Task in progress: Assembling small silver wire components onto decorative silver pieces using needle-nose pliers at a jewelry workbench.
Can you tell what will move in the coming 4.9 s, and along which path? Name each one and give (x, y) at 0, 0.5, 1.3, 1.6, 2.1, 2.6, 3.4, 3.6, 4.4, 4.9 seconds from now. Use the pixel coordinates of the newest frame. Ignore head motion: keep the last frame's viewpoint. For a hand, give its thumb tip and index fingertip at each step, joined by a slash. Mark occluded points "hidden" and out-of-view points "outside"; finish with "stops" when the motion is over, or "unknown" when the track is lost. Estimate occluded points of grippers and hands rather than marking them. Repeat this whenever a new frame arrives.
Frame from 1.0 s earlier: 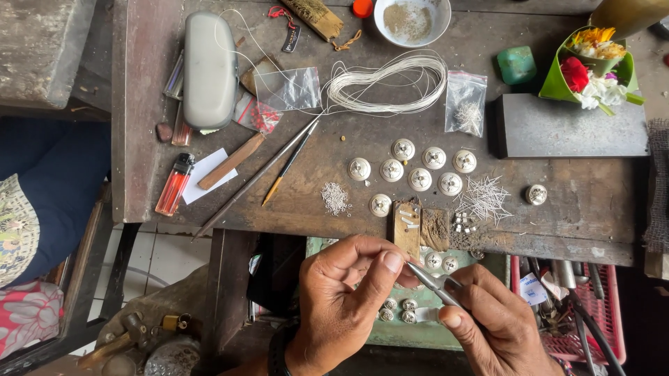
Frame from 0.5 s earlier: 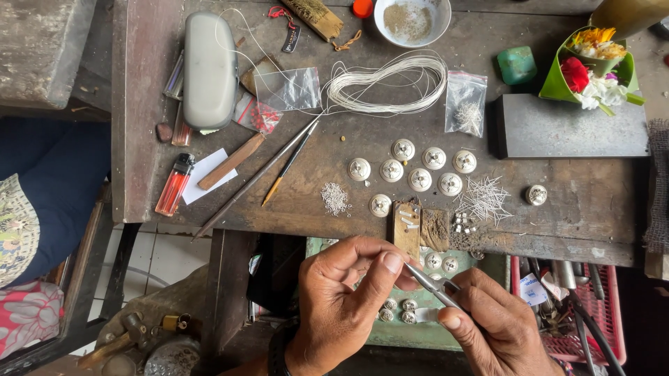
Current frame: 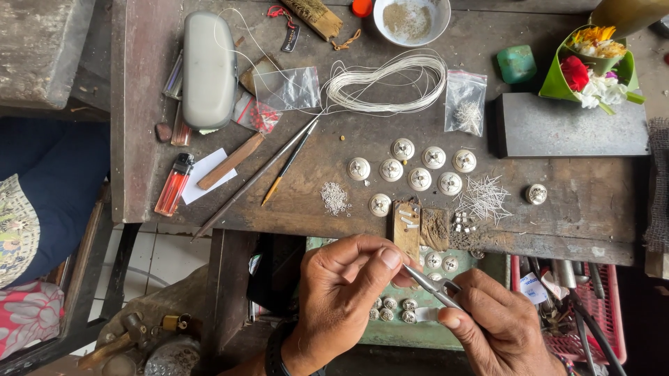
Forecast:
needle-nose pliers: (435, 289) (437, 291) (444, 285) (446, 286) (452, 293) (452, 292) (444, 279) (444, 282) (521, 269) (594, 241)
left hand: (394, 254)/(404, 265) (397, 262)/(407, 266) (404, 261)/(414, 262) (409, 268)/(415, 257) (427, 275)/(428, 262) (429, 273)/(431, 260) (368, 209)/(366, 199) (343, 193)/(342, 176) (415, 252)/(415, 245) outside
right hand: (448, 317)/(461, 325) (452, 318)/(459, 324) (456, 312)/(452, 307) (463, 315)/(461, 322) (479, 323)/(464, 330) (481, 323)/(465, 325) (455, 301)/(460, 293) (451, 299)/(457, 290) (532, 304)/(547, 315) (585, 284)/(566, 274)

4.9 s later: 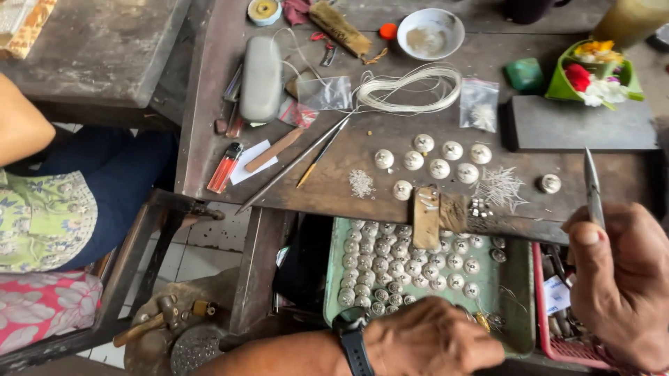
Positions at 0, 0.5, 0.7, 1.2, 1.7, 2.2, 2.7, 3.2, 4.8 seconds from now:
needle-nose pliers: (594, 196) (624, 191) (625, 183) (597, 188) (588, 190) (588, 189) (591, 188) outside outside
left hand: outside/(468, 359) (450, 316)/(457, 355) unknown
right hand: (588, 231)/(574, 233) (609, 229)/(597, 244) (615, 219)/(600, 223) (587, 217)/(580, 226) (581, 221)/(583, 215) (583, 221)/(587, 215) (583, 224)/(591, 218) (646, 204)/(657, 223) outside

